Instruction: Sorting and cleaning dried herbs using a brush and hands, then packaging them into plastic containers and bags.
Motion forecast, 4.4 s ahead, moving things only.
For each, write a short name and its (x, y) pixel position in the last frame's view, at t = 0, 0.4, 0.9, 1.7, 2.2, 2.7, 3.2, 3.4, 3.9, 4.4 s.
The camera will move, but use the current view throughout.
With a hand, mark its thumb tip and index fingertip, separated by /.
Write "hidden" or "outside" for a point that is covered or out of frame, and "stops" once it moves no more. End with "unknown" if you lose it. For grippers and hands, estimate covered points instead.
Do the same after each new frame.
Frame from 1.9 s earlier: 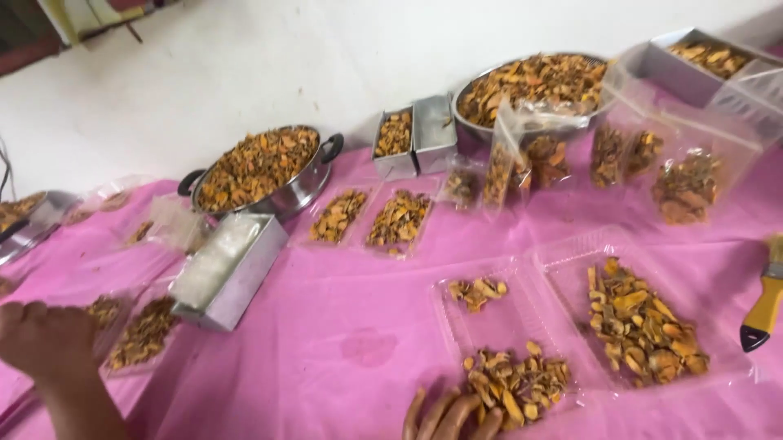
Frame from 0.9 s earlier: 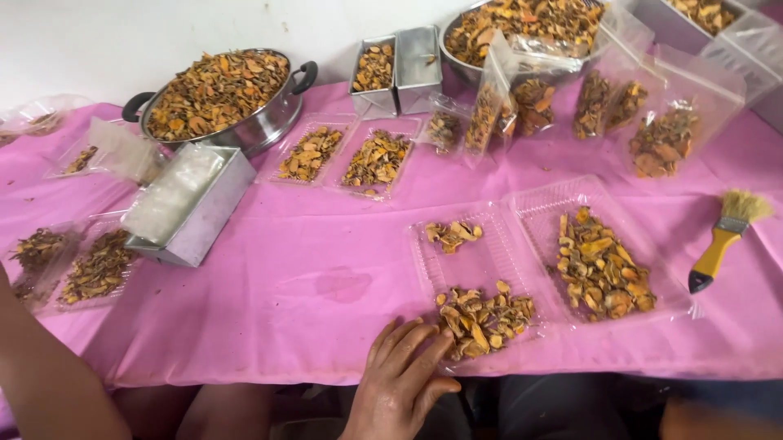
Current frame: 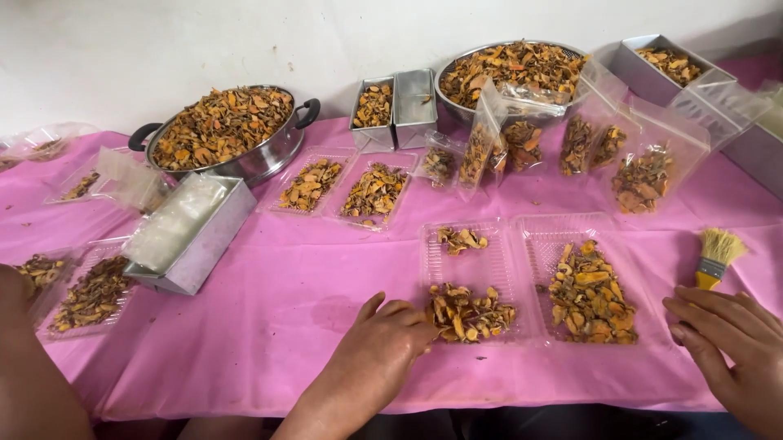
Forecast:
yellow-handled paintbrush: (711, 270) (711, 270) (711, 270) (626, 241) (525, 208) (583, 169) (559, 192) (559, 193) (573, 194) (566, 204)
small dried herb slice: hidden hidden hidden (449, 287) (461, 268) hidden hidden hidden hidden hidden
left hand: (422, 350)/(428, 352) (435, 323)/(459, 309) (425, 305)/(443, 311) (464, 278)/(467, 276) (454, 281)/(461, 273) (446, 243)/(451, 241) (477, 308)/(479, 310) (473, 336)/(482, 323) (475, 316)/(478, 313) (465, 258)/(468, 252)
right hand: (675, 329)/(666, 305) (585, 367)/(569, 339) (723, 302)/(680, 279) (632, 253)/(618, 232) (528, 227)/(519, 214) (582, 177)/(590, 164) (565, 200)/(570, 182) (566, 200)/(571, 183) (580, 204)/(580, 183) (565, 217)/(560, 193)

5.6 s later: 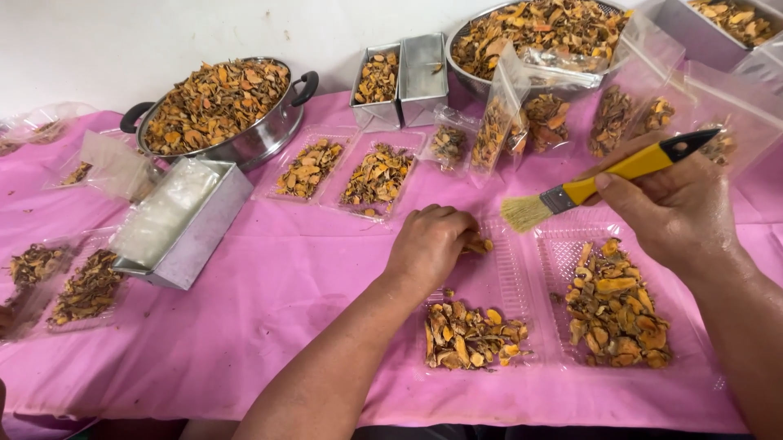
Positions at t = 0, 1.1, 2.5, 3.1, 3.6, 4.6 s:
yellow-handled paintbrush: (606, 180) (616, 186) (593, 179) (590, 185) (593, 187) (602, 180)
left hand: (474, 233)/(473, 234) (483, 265)/(488, 239) (452, 226)/(474, 216) (472, 357)/(479, 365) (484, 353)/(479, 364) (476, 338)/(486, 329)
right hand: (601, 177)/(599, 169) (619, 192)/(618, 169) (597, 175)/(596, 165) (589, 180)/(589, 175) (593, 183)/(590, 177) (606, 180)/(607, 167)

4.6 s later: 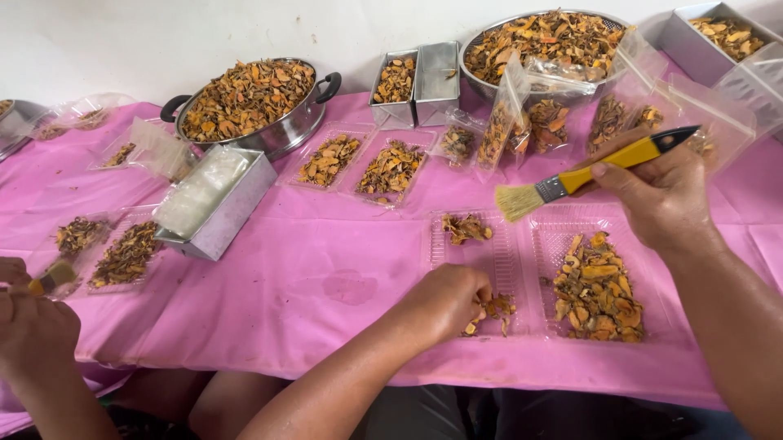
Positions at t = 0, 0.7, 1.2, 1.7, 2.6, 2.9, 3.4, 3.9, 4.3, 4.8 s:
yellow-handled paintbrush: (592, 171) (587, 268) (563, 280) (576, 256) (556, 264) (642, 267) (678, 276) (668, 300) (674, 308) (662, 315)
small dried herb slice: hidden hidden (462, 262) (460, 256) (454, 247) (447, 211) hidden hidden hidden hidden
left hand: (475, 311)/(484, 304) (469, 273)/(481, 257) (464, 260)/(463, 243) (458, 257)/(458, 240) (453, 257)/(455, 230) (450, 218)/(451, 199) (462, 215)/(486, 213) (425, 291)/(448, 296) (435, 295)/(448, 300) (442, 294)/(450, 299)
right hand: (595, 170)/(596, 160) (590, 273)/(592, 261) (560, 276)/(560, 266) (573, 258)/(572, 255) (557, 264)/(553, 257) (643, 267)/(642, 257) (692, 271)/(690, 263) (687, 296)/(689, 283) (689, 305)/(692, 292) (669, 313)/(664, 300)

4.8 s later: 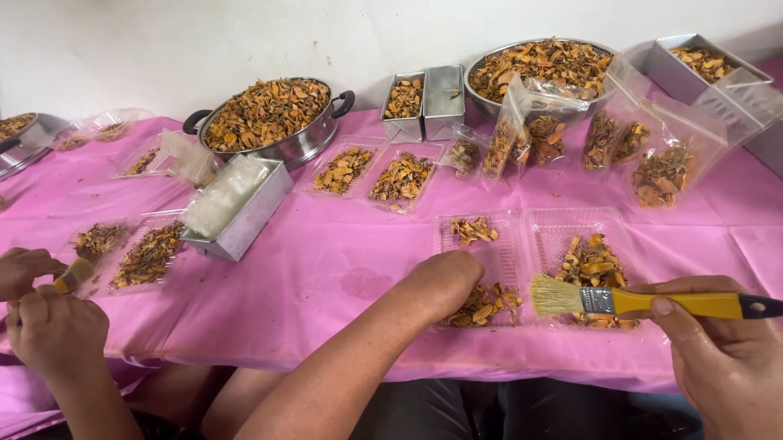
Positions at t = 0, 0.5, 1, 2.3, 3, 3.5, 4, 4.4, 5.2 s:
yellow-handled paintbrush: (655, 302) (609, 292) (576, 290) (625, 302) (597, 301) (561, 321) (633, 284) (657, 295) (639, 323)
small dried herb slice: hidden hidden hidden hidden hidden (480, 267) (476, 227) hidden hidden
left hand: (451, 293)/(459, 297) (475, 281)/(494, 253) (478, 271)/(481, 227) (436, 296)/(453, 307) (465, 283)/(491, 256) (474, 277)/(468, 235) (477, 234)/(482, 218) (482, 257)/(481, 258) (447, 315)/(460, 325)
right hand: (660, 300)/(656, 289) (610, 303)/(612, 289) (586, 288)/(584, 278) (626, 300)/(630, 294) (597, 305)/(601, 294) (550, 330)/(551, 313) (627, 282)/(633, 275) (653, 297)/(662, 287) (635, 322)/(645, 311)

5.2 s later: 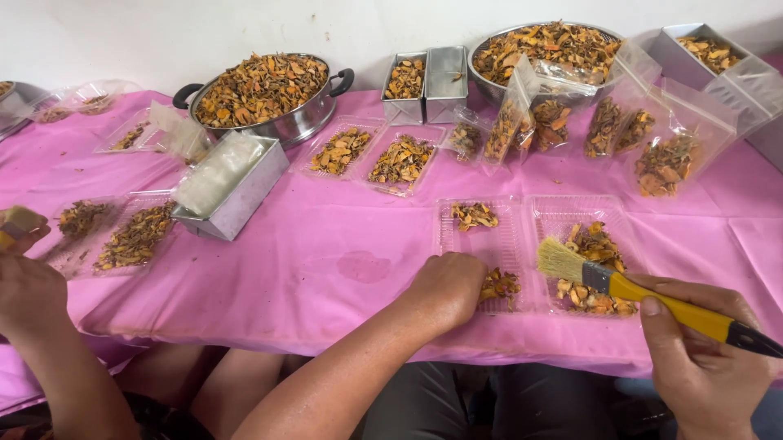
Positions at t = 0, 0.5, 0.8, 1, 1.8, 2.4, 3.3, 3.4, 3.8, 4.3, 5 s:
yellow-handled paintbrush: (651, 297) (592, 292) (582, 271) (597, 256) (657, 259) (648, 281) (640, 284) (639, 283) (639, 284) (581, 292) (568, 296)
small dried herb slice: hidden hidden hidden hidden hidden hidden hidden hidden hidden (479, 264) (484, 244)
left hand: (452, 291)/(465, 301) (485, 283)/(487, 276) (487, 258)/(487, 251) (487, 246)/(488, 238) (463, 227)/(463, 234) (444, 276)/(451, 275) (442, 275)/(457, 278) (440, 276)/(458, 280) (441, 275)/(460, 280) (476, 275)/(484, 265) (480, 256)/(482, 243)
right hand: (648, 296)/(657, 286) (599, 296)/(600, 284) (598, 273)/(598, 264) (619, 263)/(612, 256) (680, 260)/(678, 257) (669, 285)/(670, 278) (650, 286)/(656, 281) (649, 286)/(655, 281) (648, 286)/(656, 277) (583, 293)/(583, 284) (575, 295)/(577, 286)

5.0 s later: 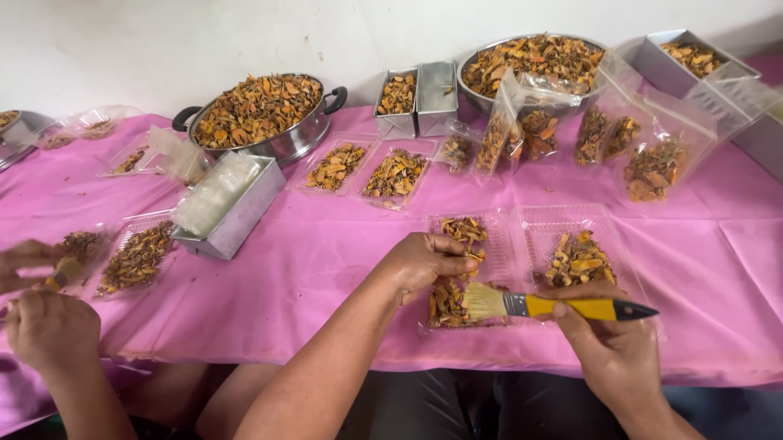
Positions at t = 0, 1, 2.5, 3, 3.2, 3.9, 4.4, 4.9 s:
yellow-handled paintbrush: (557, 306) (580, 277) (664, 276) (660, 277) (659, 279) (643, 283) (642, 286) (635, 286)
small dried herb slice: (475, 255) (474, 273) hidden hidden hidden hidden hidden hidden
left hand: (471, 268)/(473, 254) (469, 281)/(474, 270) (453, 235)/(470, 231) (454, 228)/(468, 232) (479, 267)/(476, 273) (448, 306)/(458, 311) (462, 305)/(470, 319) (464, 308)/(471, 319)
right hand: (563, 304)/(565, 295) (582, 281)/(585, 273) (674, 278)/(673, 269) (667, 280)/(664, 274) (667, 282)/(667, 276) (650, 288)/(650, 279) (651, 291)/(653, 283) (643, 289)/(647, 281)

